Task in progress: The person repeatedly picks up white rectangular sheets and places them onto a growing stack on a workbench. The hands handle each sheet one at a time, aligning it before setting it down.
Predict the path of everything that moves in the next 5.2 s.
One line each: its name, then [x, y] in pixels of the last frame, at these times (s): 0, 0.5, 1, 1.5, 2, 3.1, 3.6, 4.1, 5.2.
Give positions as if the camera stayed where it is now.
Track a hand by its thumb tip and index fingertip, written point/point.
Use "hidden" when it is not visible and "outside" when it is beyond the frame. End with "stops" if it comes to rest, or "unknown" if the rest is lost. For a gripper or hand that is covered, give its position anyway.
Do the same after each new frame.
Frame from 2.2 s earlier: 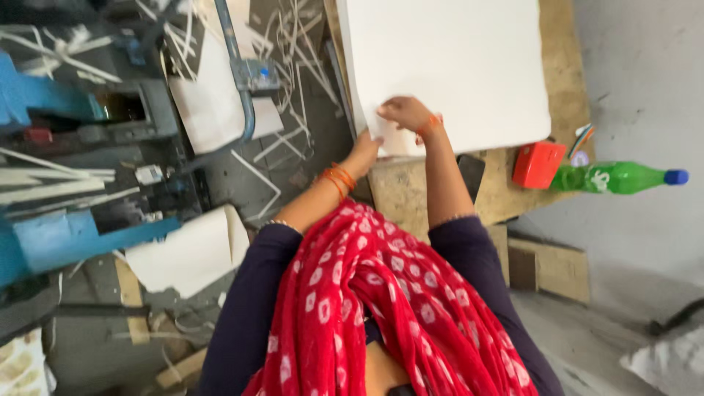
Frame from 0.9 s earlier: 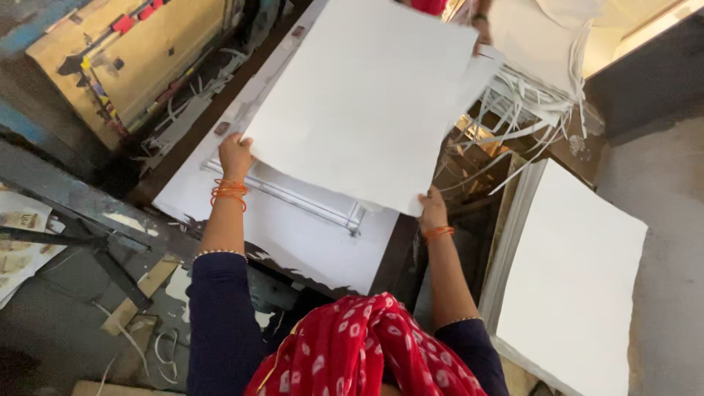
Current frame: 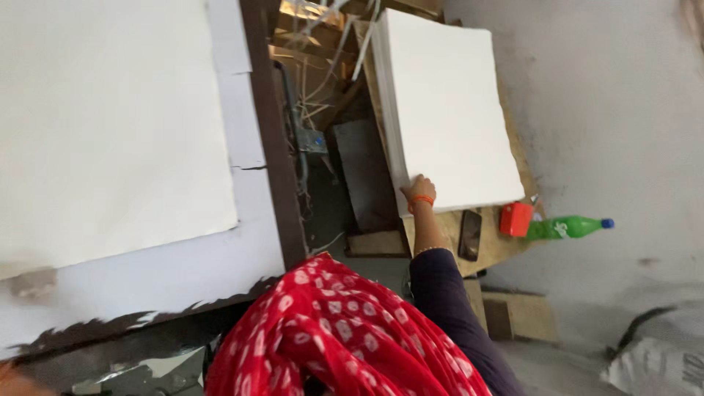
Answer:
white paper sheet: [451, 112] [462, 146] [472, 157] [458, 120] [385, 124] [13, 116] [109, 136] stops
white paper sheet: hidden hidden hidden hidden [453, 108] [453, 108] [453, 108] [451, 144] [426, 120]
right hand: [395, 182]/[416, 176] [405, 192]/[415, 184] [409, 193]/[418, 188] [479, 186]/[491, 179] [439, 190]/[438, 178] [272, 158]/[267, 148] [398, 186]/[420, 181] [408, 190]/[418, 182] [490, 191]/[499, 188]

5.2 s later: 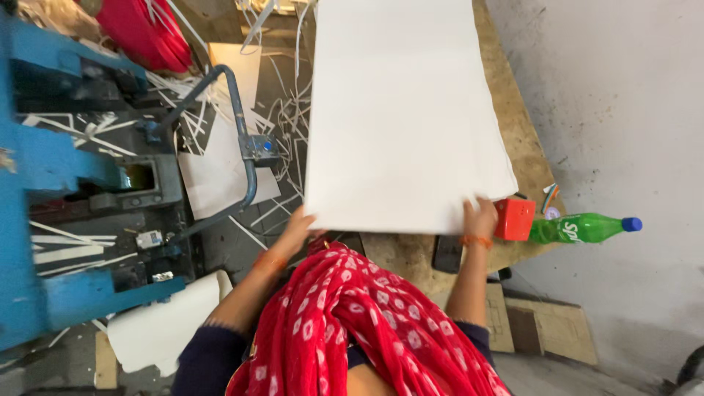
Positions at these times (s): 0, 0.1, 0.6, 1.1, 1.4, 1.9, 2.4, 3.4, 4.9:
white paper sheet: [398, 110] [374, 129] [255, 63] [40, 116] [35, 130] [52, 156] hidden hidden hidden
white paper sheet: hidden [380, 96] [380, 96] [380, 96] [380, 96] [380, 96] [405, 142] [409, 129] outside
left hand: [321, 210]/[329, 204] [293, 225]/[296, 217] [105, 199]/[107, 170] outside outside unknown
right hand: [464, 192]/[478, 187] [450, 218]/[458, 213] [361, 171]/[360, 148] [152, 153]/[147, 133] [171, 189]/[172, 174] [336, 180]/[364, 169] [347, 192]/[367, 185] [339, 187]/[356, 172] [125, 185]/[128, 174]

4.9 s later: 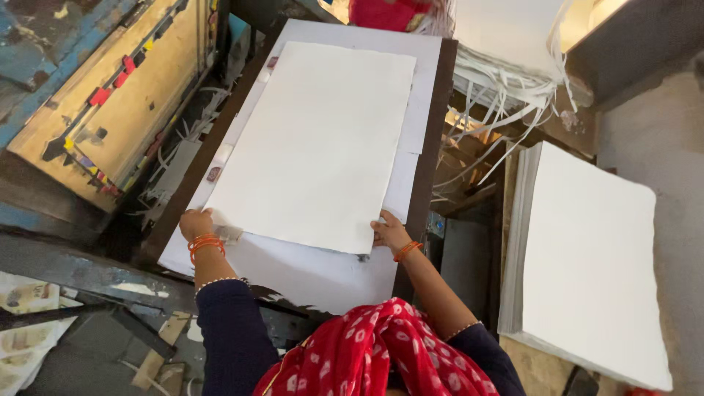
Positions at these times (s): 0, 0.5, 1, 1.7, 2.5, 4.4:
white paper sheet: [317, 145] [341, 164] [341, 164] [341, 164] [341, 164] hidden
white paper sheet: [592, 259] [592, 259] [604, 314] [623, 305] [534, 255] hidden
white paper sheet: hidden hidden hidden hidden [620, 271] [587, 292]
right hand: [369, 220]/[367, 211] [511, 292]/[529, 299] [512, 315]/[526, 308] [516, 308]/[528, 310] [545, 347]/[550, 330] [512, 304]/[531, 312]

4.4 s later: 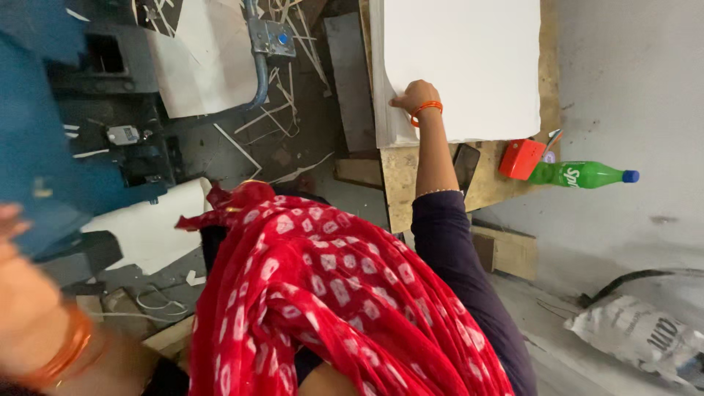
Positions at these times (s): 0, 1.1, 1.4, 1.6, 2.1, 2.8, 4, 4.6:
white paper sheet: [462, 55] [465, 70] [464, 62] [460, 62] [468, 57] [467, 61] [421, 32] [378, 18]
left hand: [22, 235]/outside [393, 123]/[392, 114] [397, 123]/[396, 111] [397, 122]/[399, 113] [403, 123]/[406, 113] [401, 123]/[402, 119] [325, 124]/[328, 120] [307, 83]/[301, 55]
right hand: [381, 105]/[404, 105] [381, 108]/[398, 106] [384, 105]/[400, 104] [383, 105]/[401, 108] [391, 105]/[411, 105] [386, 109]/[403, 100] [466, 139]/[480, 135] [432, 114]/[437, 97]

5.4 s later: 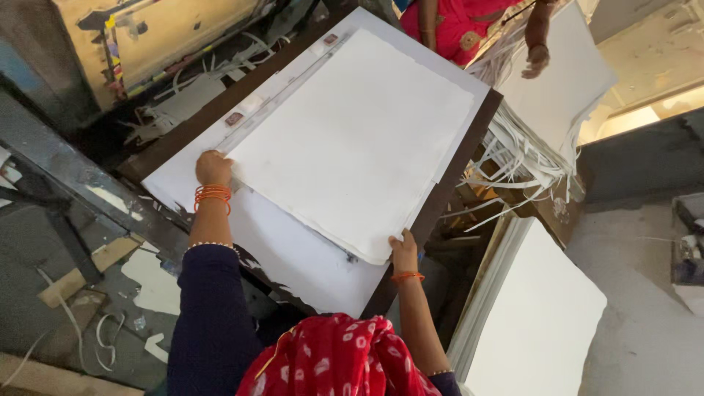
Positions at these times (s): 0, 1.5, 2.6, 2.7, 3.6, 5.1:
white paper sheet: [354, 143] hidden hidden hidden [426, 100] hidden
white paper sheet: [533, 319] [558, 389] [567, 388] [572, 376] [482, 187] hidden
left hand: [240, 149]/[227, 147] [395, 292]/[399, 275] [467, 384]/[468, 379] [469, 381]/[473, 377] [353, 178]/[362, 164] unknown
right hand: [389, 234]/[392, 223] [457, 352]/[466, 367] [465, 349]/[472, 365] [486, 359]/[478, 363] [471, 303]/[476, 292] [447, 346]/[460, 357]

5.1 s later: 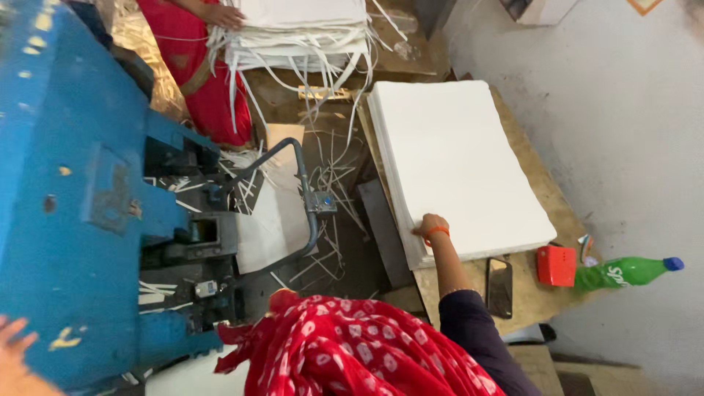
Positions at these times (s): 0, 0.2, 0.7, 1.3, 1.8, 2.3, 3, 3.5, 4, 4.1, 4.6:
white paper sheet: [460, 165] [458, 161] [467, 158] [473, 199] [427, 182] [229, 132] [93, 201] hidden hidden hidden hidden
white paper sheet: hidden hidden hidden hidden hidden [442, 165] [442, 165] [445, 160] [465, 203] [468, 203] [421, 183]
right hand: [407, 232]/[423, 229] [407, 234]/[422, 235] [408, 231]/[421, 230] [405, 238]/[421, 233] [489, 263]/[494, 255] [354, 191]/[347, 182] [320, 195]/[319, 192] [404, 232]/[425, 230] [403, 239]/[418, 232] [402, 240]/[417, 231] [492, 263]/[494, 263]

